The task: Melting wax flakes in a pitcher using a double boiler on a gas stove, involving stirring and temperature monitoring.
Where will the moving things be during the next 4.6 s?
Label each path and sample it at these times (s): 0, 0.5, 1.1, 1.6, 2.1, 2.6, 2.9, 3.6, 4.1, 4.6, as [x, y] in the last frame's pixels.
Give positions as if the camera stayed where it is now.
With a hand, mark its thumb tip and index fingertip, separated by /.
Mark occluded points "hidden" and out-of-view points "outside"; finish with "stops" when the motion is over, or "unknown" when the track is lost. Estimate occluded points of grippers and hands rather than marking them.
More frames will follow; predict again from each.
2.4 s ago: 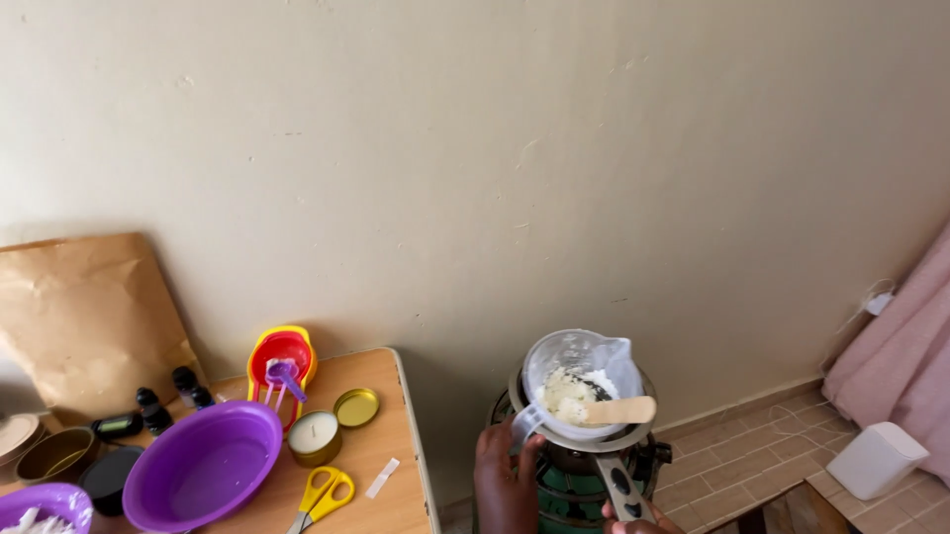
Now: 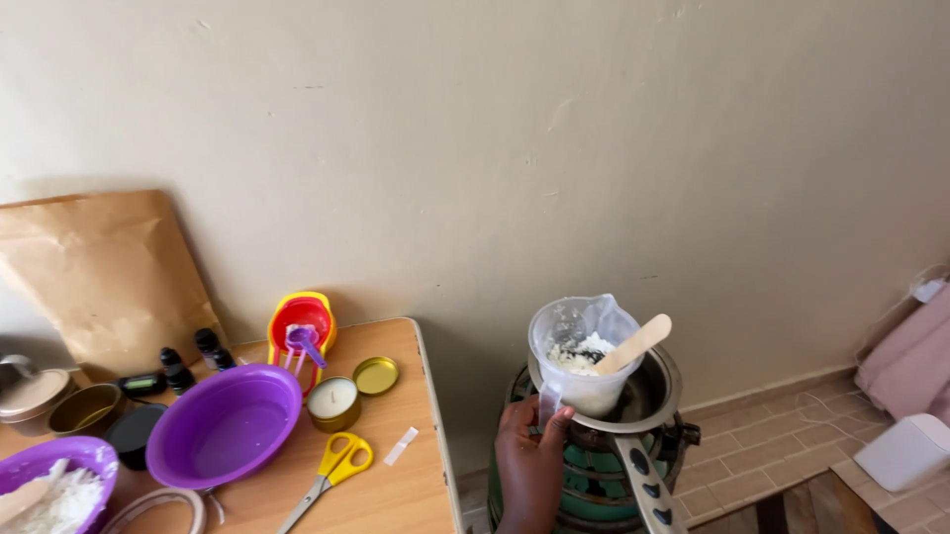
clear plastic measuring pitcher: [583, 353] [586, 358] [599, 363] [599, 362] [593, 361] [602, 365] [595, 360] [601, 363] [612, 369] [601, 366]
flat wooden stirring stick: [632, 346] [631, 364] [643, 391] [624, 399] [624, 382] [634, 401] [624, 391] [621, 395] [643, 386] [623, 405]
left hand: [566, 405]/[556, 401] [553, 409]/[544, 402] [558, 403]/[555, 396] [555, 405]/[554, 403] [548, 404]/[547, 400] [560, 407]/[556, 404] [560, 409]/[556, 405] [569, 413]/[564, 402] [575, 416]/[568, 403] [572, 417]/[568, 419]

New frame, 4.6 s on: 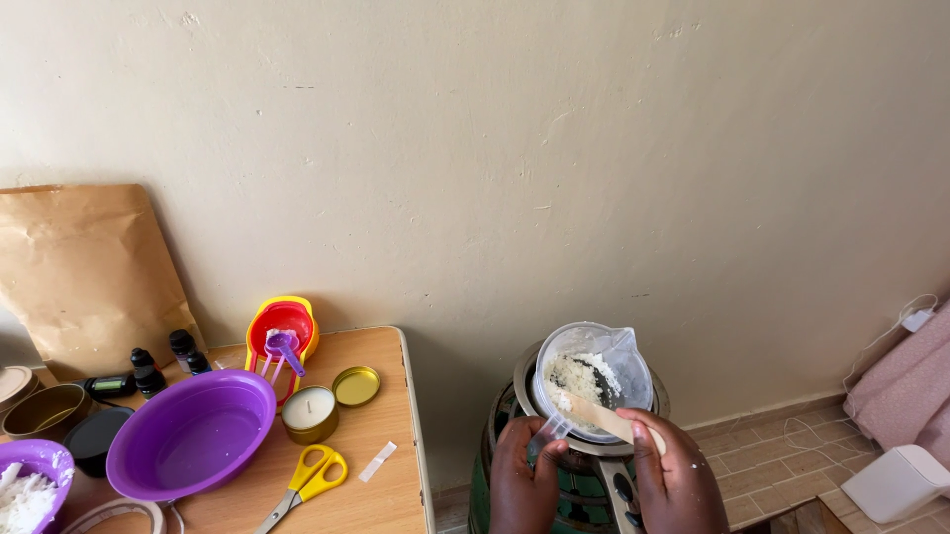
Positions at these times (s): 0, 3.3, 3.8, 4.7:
flat wooden stirring stick: [612, 423] [602, 417] [594, 412] [613, 414]

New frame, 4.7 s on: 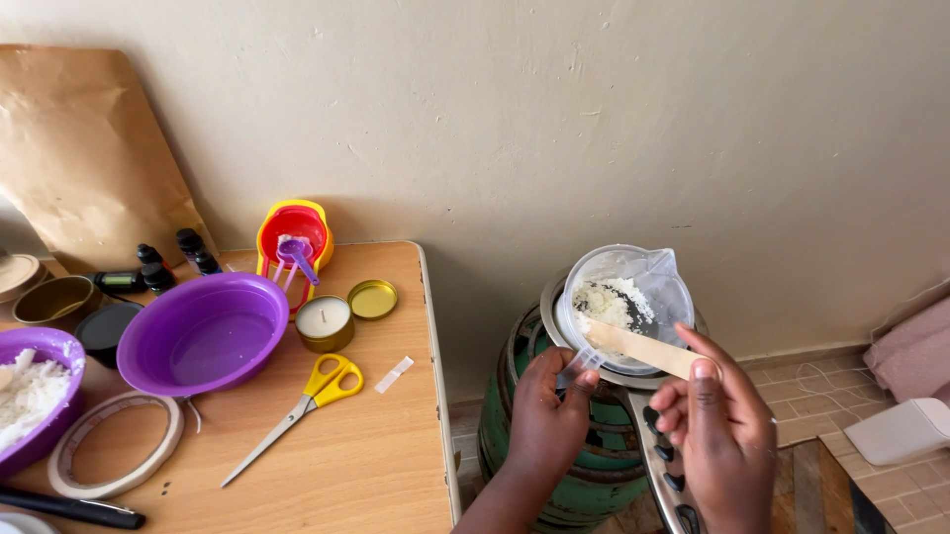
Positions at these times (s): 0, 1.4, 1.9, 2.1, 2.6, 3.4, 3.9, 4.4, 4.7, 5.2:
flat wooden stirring stick: [644, 349] [672, 339] [649, 360] [638, 359] [659, 342] [672, 336] [636, 333] [684, 334] [674, 332] [658, 335]
right hand: [700, 368]/[680, 328] [725, 359]/[701, 333] [689, 364]/[655, 354] [670, 371]/[641, 353] [694, 364]/[664, 340] [694, 357]/[682, 335] [652, 367]/[638, 348] [719, 364]/[712, 350] [706, 360]/[698, 344] [677, 362]/[669, 346]

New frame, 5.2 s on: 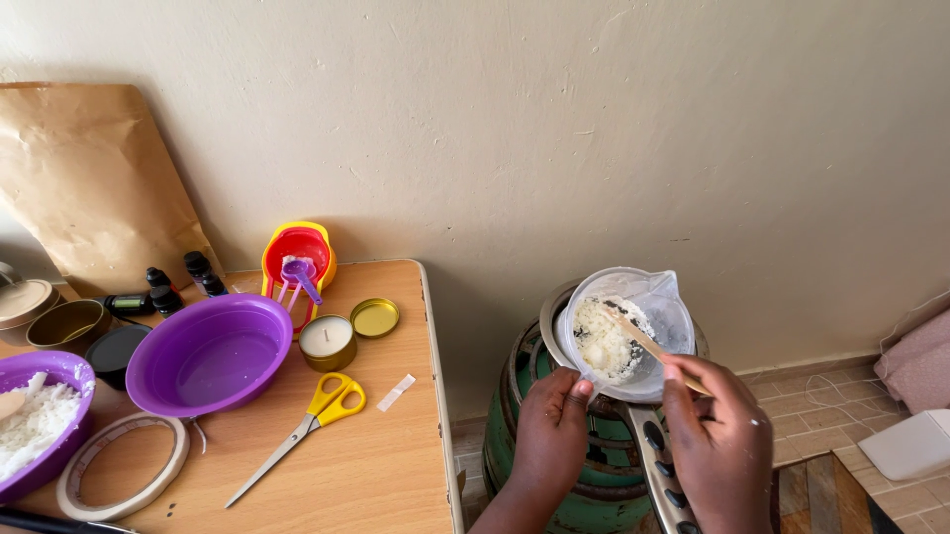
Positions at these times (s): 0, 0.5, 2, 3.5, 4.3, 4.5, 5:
flat wooden stirring stick: [655, 349] [682, 354] [692, 364] [656, 344] [671, 351] [662, 347] [664, 347]
right hand: [673, 376]/[665, 360] [717, 381]/[709, 368] [722, 388]/[714, 370] [690, 376]/[673, 351] [727, 401]/[686, 358] [710, 387]/[677, 353] [714, 393]/[682, 357]

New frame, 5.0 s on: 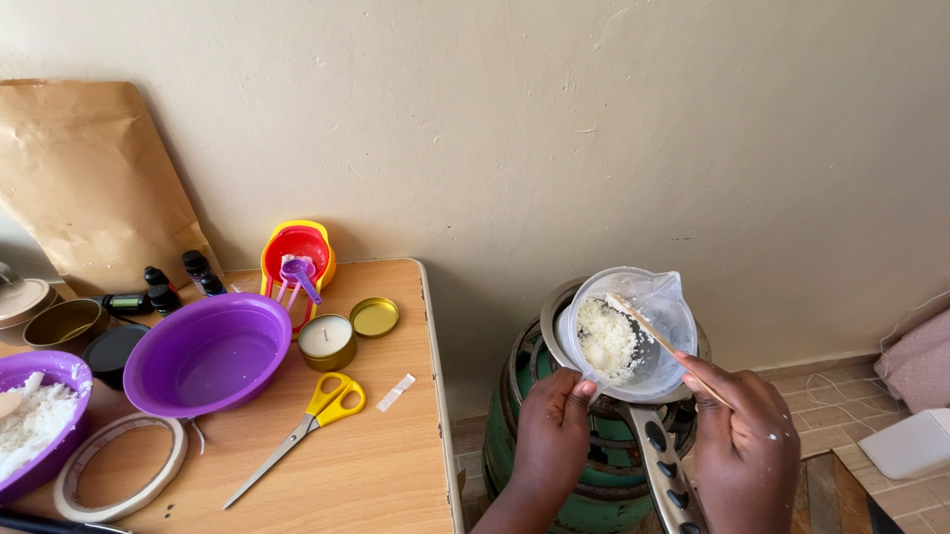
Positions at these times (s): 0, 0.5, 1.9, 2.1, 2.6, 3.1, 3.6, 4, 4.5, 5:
clear plastic measuring pitcher: [631, 332] [625, 332] [626, 327] [620, 321] [617, 326] [609, 328] [608, 328] [625, 329] [633, 329] [621, 326]
flat wooden stirring stick: [667, 346] [644, 341] [658, 367] [668, 368] [654, 348] [687, 351] [682, 349] [682, 363] [696, 369] [681, 358]
left hand: [588, 378]/[579, 412] [585, 377]/[577, 411] [584, 372]/[582, 408] [579, 368]/[587, 397] [561, 360]/[584, 385] [561, 360]/[586, 388] [563, 359]/[587, 388] [578, 365]/[593, 401] [588, 372]/[583, 409] [582, 377]/[592, 415]
right hand: [716, 393]/[684, 356] [684, 380]/[654, 348] [706, 372]/[677, 357] [721, 375]/[698, 358] [697, 382]/[695, 353] [732, 382]/[729, 363] [728, 382]/[726, 363] [731, 383]/[723, 368] [742, 385]/[735, 369] [706, 380]/[695, 356]

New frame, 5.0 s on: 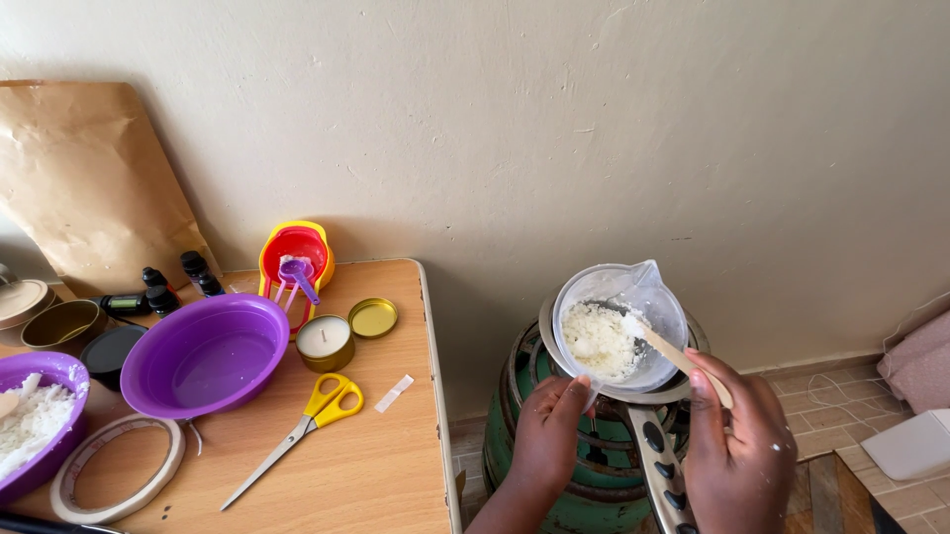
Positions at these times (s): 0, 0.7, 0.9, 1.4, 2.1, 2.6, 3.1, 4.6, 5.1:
flat wooden stirring stick: [678, 357] [651, 362] [669, 351] [651, 368] [646, 358] [665, 359] [657, 370] [665, 379] [640, 380]
left hand: [580, 378]/[590, 415] [590, 384]/[592, 426] [588, 383]/[592, 424] [590, 383]/[592, 425] [592, 382]/[588, 428] [589, 381]/[588, 425] [595, 385]/[590, 428] stops
right hand: [703, 380]/[692, 356] [686, 368]/[659, 352] [716, 367]/[691, 347] [689, 376]/[664, 360] [676, 370]/[659, 354] [691, 379]/[681, 356] [705, 372]/[677, 359] [696, 382]/[684, 382] [639, 381]/[637, 384]

